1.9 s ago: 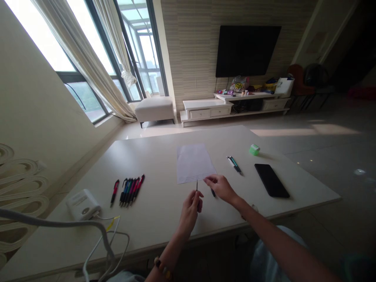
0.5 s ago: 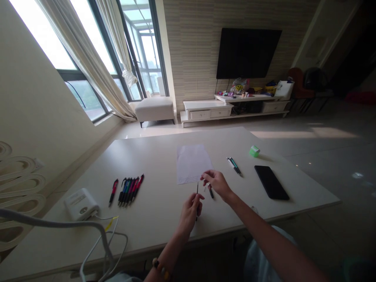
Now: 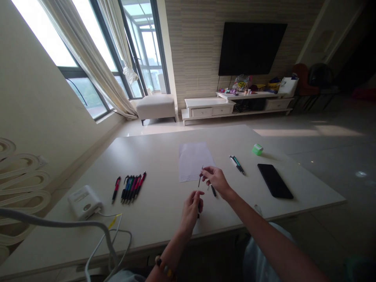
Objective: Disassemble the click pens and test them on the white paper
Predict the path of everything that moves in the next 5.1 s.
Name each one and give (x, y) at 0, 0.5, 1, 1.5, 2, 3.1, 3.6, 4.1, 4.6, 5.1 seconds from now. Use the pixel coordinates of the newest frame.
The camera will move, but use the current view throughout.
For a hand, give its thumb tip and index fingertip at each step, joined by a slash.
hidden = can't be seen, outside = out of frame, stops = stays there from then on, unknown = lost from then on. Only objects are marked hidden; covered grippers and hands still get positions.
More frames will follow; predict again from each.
white click pen barrel: (198, 208) (194, 202) (194, 193) (193, 195) (193, 195) (186, 198) (191, 196) (193, 193) (191, 194) (189, 194)
thin ink refill: (200, 177) (205, 192) (205, 192) (205, 192) (205, 192) (200, 188) (198, 177) (201, 178) (197, 181) (191, 178)
left hand: (200, 191)/(203, 195) (197, 189)/(197, 192) (200, 189)/(198, 187) unknown
right hand: (201, 173)/(199, 176) (206, 183)/(205, 183) (217, 185)/(216, 187) unknown

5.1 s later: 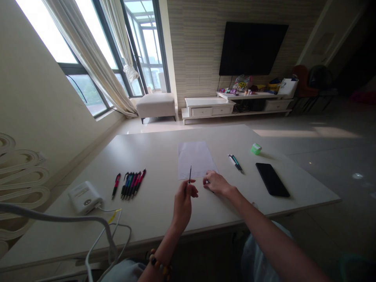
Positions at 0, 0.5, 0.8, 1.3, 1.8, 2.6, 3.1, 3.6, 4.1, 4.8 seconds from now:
black grip section of white pen: (213, 186) (213, 186) (213, 186) (213, 186) (209, 178) (199, 181) (199, 184) stops
thin ink refill: (190, 175) (197, 178) (200, 179) (198, 180) (197, 179) hidden hidden hidden hidden hidden
small pen spring: (205, 184) (202, 170) (202, 171) (199, 175) hidden hidden hidden hidden hidden hidden
left hand: (193, 184)/(195, 183) (197, 185)/(200, 190) (198, 186)/(201, 191) (197, 186)/(200, 190) (196, 187)/(199, 191) (199, 187)/(202, 185) (196, 190)/(198, 186) (196, 190)/(198, 188) stops
right hand: (205, 186)/(204, 186) (206, 168)/(206, 166) (205, 169)/(205, 166) (201, 175)/(200, 170) (207, 172)/(209, 175) (203, 175)/(203, 176) (203, 180)/(207, 187) (204, 179)/(209, 191) stops

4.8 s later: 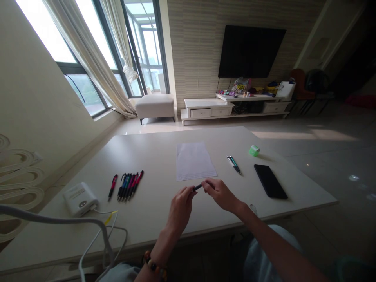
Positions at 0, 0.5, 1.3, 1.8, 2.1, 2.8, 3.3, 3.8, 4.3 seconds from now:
white click pen barrel: (192, 191) (188, 189) (229, 165) (231, 165) (227, 165) (192, 164) (193, 166) (201, 162) (231, 161)
black grip section of white pen: (198, 187) (193, 183) (220, 178) (221, 178) (218, 178) (186, 169) (187, 172) (194, 169) hidden
left hand: (195, 193)/(198, 190) (192, 188)/(193, 187) (229, 218)/(229, 222) (190, 194)/(190, 182) stops
right hand: (203, 182)/(207, 194) (203, 181)/(207, 194) (235, 155)/(237, 165) (238, 155)/(238, 165) (231, 154)/(231, 162) (185, 167)/(184, 170) (187, 170)/(186, 174) (192, 165)/(191, 164) (235, 167)/(232, 158)

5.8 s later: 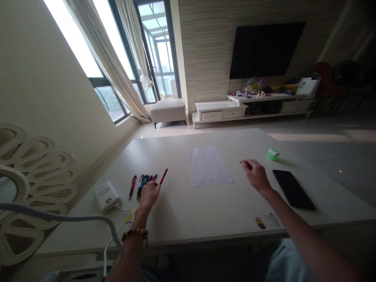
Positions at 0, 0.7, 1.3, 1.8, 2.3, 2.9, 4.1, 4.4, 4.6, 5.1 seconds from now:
red click pen barrel: (163, 176) (204, 189) (201, 199) (201, 196) (200, 194) (201, 194) (209, 195) stops
black grip section of red pen: (159, 186) (209, 190) (208, 199) (210, 194) (210, 191) (209, 191) (211, 185) (212, 183) stops
left hand: (162, 184)/(161, 187) (203, 189)/(209, 182) (203, 200)/(203, 207) (200, 198)/(201, 201) (200, 197)/(201, 200) (201, 197)/(201, 200) (212, 192)/(218, 198) (211, 191)/(218, 197) (213, 192)/(219, 198) (212, 192)/(218, 195)
right hand: (242, 163)/(240, 164) (210, 187)/(209, 194) (207, 202)/(205, 204) (206, 195)/(206, 198) (206, 194)/(206, 194) (208, 192)/(208, 194) (212, 184)/(211, 179) (213, 182)/(210, 175) (211, 184)/(210, 178) (211, 185)/(209, 178)

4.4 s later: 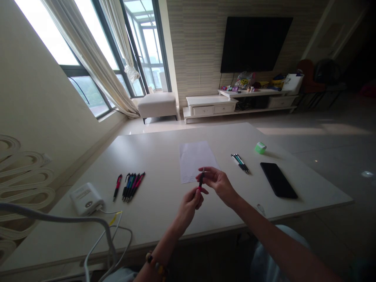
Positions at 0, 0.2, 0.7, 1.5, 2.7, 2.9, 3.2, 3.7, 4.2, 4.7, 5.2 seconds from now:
red click pen barrel: (199, 190) (200, 191) (199, 192) (199, 197) (198, 200) (198, 200) (198, 200) (201, 205) (199, 206) (201, 210) (206, 210)
black grip section of red pen: (201, 180) (202, 179) (201, 177) (201, 173) (212, 184) (212, 184) (212, 184) (212, 185) stops
thin ink refill: hidden hidden hidden hidden (198, 184) (198, 184) (199, 184) (202, 185) (200, 184) (201, 184) (220, 169)
left hand: (201, 188)/(207, 194) (202, 189)/(209, 194) (202, 189)/(208, 191) (200, 187)/(204, 195) (200, 190)/(203, 198) (201, 191)/(204, 199) (201, 191)/(204, 198) (204, 192)/(207, 200) (202, 193)/(205, 201) (203, 192)/(206, 200) (206, 193)/(211, 197)
right hand: (202, 179)/(199, 171) (200, 182)/(199, 175) (200, 182)/(199, 174) (200, 182)/(199, 175) (214, 189)/(214, 184) (214, 189)/(214, 184) (214, 189)/(214, 185) (202, 182)/(203, 184) (216, 182)/(217, 185) (209, 182)/(208, 186) (218, 172)/(217, 175)

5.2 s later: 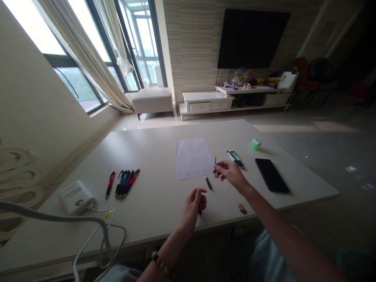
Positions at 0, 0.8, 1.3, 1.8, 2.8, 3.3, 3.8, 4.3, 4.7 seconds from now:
red click pen barrel: (200, 207) (199, 186) (197, 189) (197, 189) (199, 188) (197, 187) (198, 184) (192, 187) (188, 188)
thin ink refill: (215, 165) (213, 183) (214, 184) (214, 184) (212, 163) (205, 165) (204, 170) (194, 174) (190, 174)
left hand: (201, 190)/(206, 193) (200, 181)/(198, 180) (214, 261)/(215, 261) unknown
right hand: (213, 169)/(212, 171) (216, 182)/(216, 184) (220, 275)/(213, 277) (215, 261)/(212, 265) (211, 170)/(210, 172) (203, 171)/(204, 172) (201, 176)/(199, 174) (207, 176)/(204, 173) (208, 181)/(205, 177)

